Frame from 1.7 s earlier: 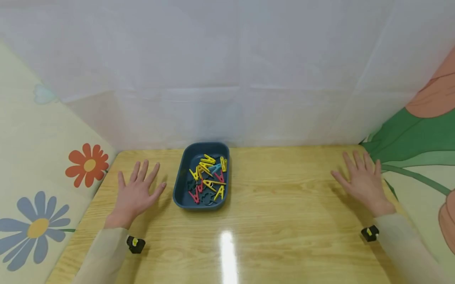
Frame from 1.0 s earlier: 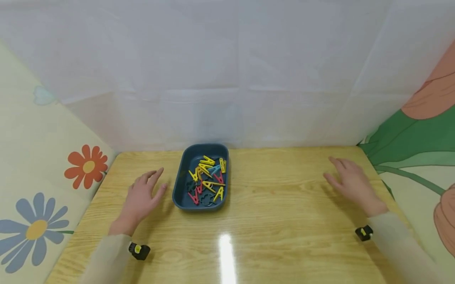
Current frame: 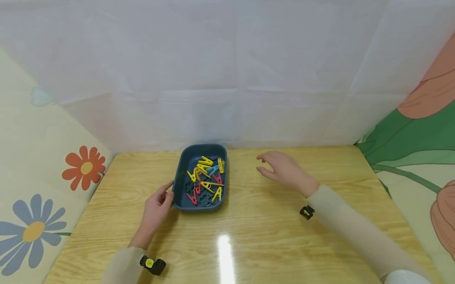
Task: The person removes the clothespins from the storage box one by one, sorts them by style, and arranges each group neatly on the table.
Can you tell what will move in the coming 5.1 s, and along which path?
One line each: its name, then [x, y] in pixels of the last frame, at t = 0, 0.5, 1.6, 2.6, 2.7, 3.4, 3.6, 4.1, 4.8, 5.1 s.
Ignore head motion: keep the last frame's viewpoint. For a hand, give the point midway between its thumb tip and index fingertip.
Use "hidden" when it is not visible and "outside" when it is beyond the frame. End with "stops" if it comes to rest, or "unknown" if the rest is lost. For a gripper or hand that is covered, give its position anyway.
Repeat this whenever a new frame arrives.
right hand: [242, 163] [211, 169] [180, 188] [177, 189] [177, 188] [179, 187] [180, 183] stops

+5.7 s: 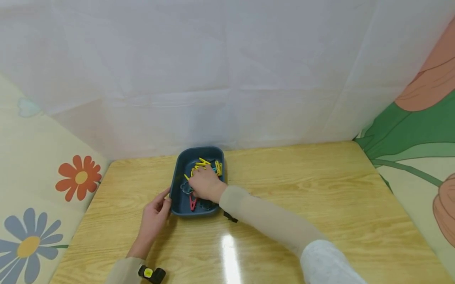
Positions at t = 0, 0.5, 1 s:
dark green flower-shaped clip: [187, 188] [197, 175] [225, 154]
right hand: [180, 189] [191, 179] [217, 159]

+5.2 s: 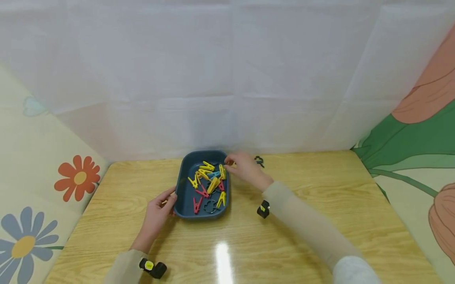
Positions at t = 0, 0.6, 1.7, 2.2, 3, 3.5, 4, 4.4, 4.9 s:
right hand: [210, 166] [198, 178] [197, 183] [195, 181] [203, 166] [193, 181] [194, 187] [193, 184] [197, 181]

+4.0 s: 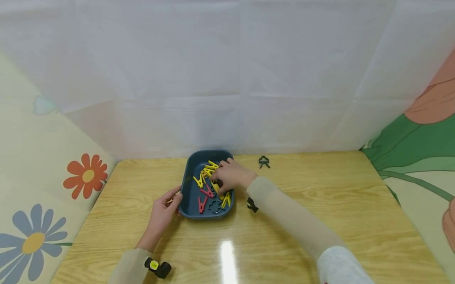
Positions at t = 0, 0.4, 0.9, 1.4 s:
right hand: [199, 187] [198, 183] [202, 180] [205, 178]

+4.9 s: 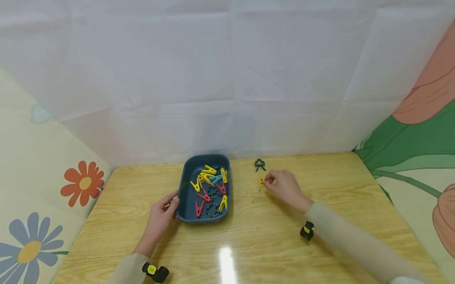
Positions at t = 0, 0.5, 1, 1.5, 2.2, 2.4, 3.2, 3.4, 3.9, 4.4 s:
right hand: [249, 182] [228, 176] [207, 179] [195, 181] [190, 181] [190, 181] [190, 184] [189, 185] [190, 186] [189, 182]

